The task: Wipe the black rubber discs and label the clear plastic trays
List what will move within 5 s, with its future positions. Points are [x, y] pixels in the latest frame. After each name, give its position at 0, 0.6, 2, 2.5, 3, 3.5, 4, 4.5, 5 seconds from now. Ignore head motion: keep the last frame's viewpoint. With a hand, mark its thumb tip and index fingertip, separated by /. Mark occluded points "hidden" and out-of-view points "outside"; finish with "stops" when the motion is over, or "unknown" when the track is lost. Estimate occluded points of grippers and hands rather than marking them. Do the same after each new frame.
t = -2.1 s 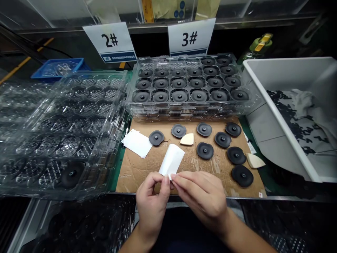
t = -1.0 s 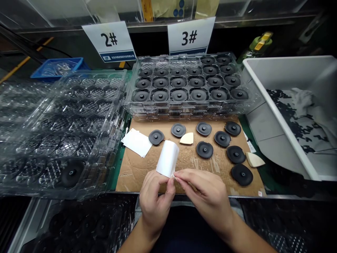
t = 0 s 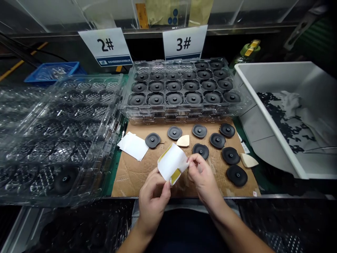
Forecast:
white label with yellow adhesive strips: [172, 164] [183, 182] [45, 134] [52, 125] [46, 122] stops
white label with yellow adhesive strips: hidden hidden hidden [130, 127] [130, 127] [130, 129] [128, 135] [142, 118] [113, 144]
white label with yellow adhesive strips: hidden hidden hidden [122, 139] [122, 139] [122, 139] [122, 139] [131, 139] [95, 122]
white backing paper scraps: [186, 165] [210, 184] hidden hidden hidden hidden hidden hidden hidden
left hand: [168, 184]/[170, 188] [173, 195]/[173, 206] [19, 136]/[31, 137] [32, 126]/[33, 129] [36, 141]/[42, 134] [131, 159]/[136, 153] [139, 156]/[140, 146] [145, 157]/[144, 144] [124, 155]/[136, 149]
right hand: [187, 164]/[188, 165] [209, 161]/[201, 169] unknown

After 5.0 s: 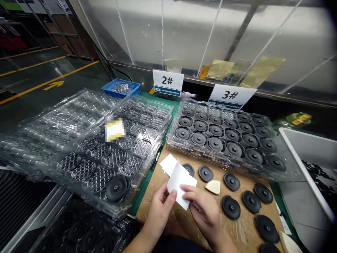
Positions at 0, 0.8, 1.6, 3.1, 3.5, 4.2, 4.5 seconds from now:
white label with yellow adhesive strips: [182, 185] [193, 205] [187, 206] [189, 211] stops
white backing paper scraps: hidden [207, 199] [198, 203] hidden hidden hidden hidden
left hand: [175, 189]/[177, 182] [183, 198]/[183, 206] [182, 200]/[186, 203] [182, 200]/[186, 204] [182, 201]/[185, 204] [182, 202]/[184, 208] [182, 203]/[186, 205]
right hand: [194, 203]/[183, 201] [197, 190]/[198, 174] [189, 196]/[184, 194] [189, 198]/[182, 194] [189, 200]/[182, 195] [189, 199]/[183, 196] [189, 202]/[182, 197]

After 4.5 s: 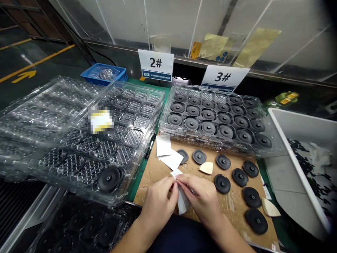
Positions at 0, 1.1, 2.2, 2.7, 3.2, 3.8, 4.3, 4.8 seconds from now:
white label with yellow adhesive strips: [182, 193] [181, 195] [181, 194] [181, 193] [181, 194] [182, 192] [185, 191] [187, 186]
white backing paper scraps: hidden [194, 187] hidden hidden hidden [198, 181] [204, 181] [209, 182]
right hand: [182, 184]/[175, 181] [184, 181]/[179, 180] [183, 183]/[176, 180] [184, 185]/[177, 181] [184, 184]/[177, 181] [185, 175]/[185, 176] [187, 172]/[182, 164] [209, 161]/[209, 163]

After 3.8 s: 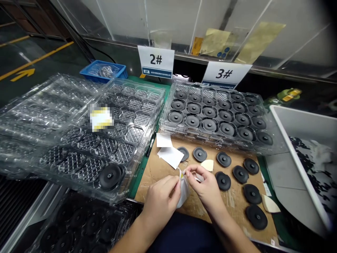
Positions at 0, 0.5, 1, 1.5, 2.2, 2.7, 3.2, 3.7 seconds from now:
white label with yellow adhesive strips: [183, 189] [186, 188] [188, 183] [178, 163] [186, 166] [187, 161] [174, 158] [178, 162]
white backing paper scraps: [199, 178] [204, 178] [209, 179] [208, 188] [205, 190] [204, 191] [193, 185] [196, 180]
left hand: [179, 184]/[181, 190] [177, 182]/[180, 187] [178, 179]/[180, 180] [166, 160]/[169, 163] [186, 181]/[183, 186] [184, 179]/[183, 187] [177, 177]/[179, 185] [177, 179]/[181, 185]
right hand: [186, 172]/[186, 174] [188, 169]/[183, 161] [210, 158]/[210, 160] [205, 161]/[201, 166] [194, 166]/[199, 174] [195, 163]/[194, 169] [185, 182]/[178, 176] [183, 176]/[180, 177]

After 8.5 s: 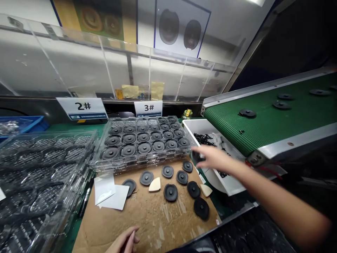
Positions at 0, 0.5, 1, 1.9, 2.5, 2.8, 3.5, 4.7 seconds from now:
white label with yellow adhesive strips: [104, 188] [104, 188] [104, 188] [103, 179] [126, 235] [136, 249] [146, 230] [145, 239]
black rubber disc: [196, 157] [184, 204] stops
white backing paper scraps: hidden hidden outside hidden hidden hidden hidden [158, 241]
right hand: [199, 164]/[192, 148] [187, 211]/[182, 189] outside [136, 241]/[135, 244] [142, 219]/[135, 221] [140, 221]/[138, 212] [148, 237]/[139, 232] [149, 238]/[141, 237]

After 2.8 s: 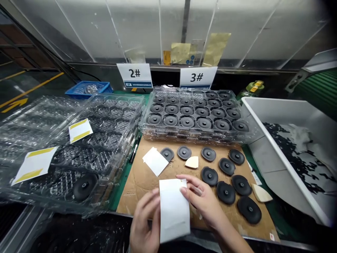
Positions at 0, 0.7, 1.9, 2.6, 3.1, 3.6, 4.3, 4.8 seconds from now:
white label with yellow adhesive strips: [174, 209] [185, 198] [182, 205] [185, 217] [174, 196] [186, 183] [186, 182] [182, 188]
white backing paper scraps: hidden hidden [199, 217] [206, 203] [209, 226] [204, 221] stops
left hand: [158, 210]/[159, 198] [182, 207]/[185, 210] [180, 211]/[186, 212] [184, 207]/[186, 211] [165, 188]/[165, 182] [183, 204]/[183, 212] [178, 206]/[183, 213] [179, 209]/[184, 210]
right hand: [180, 188]/[176, 178] [188, 207]/[180, 198] [189, 208]/[181, 203] [200, 179]/[198, 183] [201, 186]/[195, 189] [191, 193]/[189, 194] [192, 190]/[199, 170] [191, 212]/[180, 203]

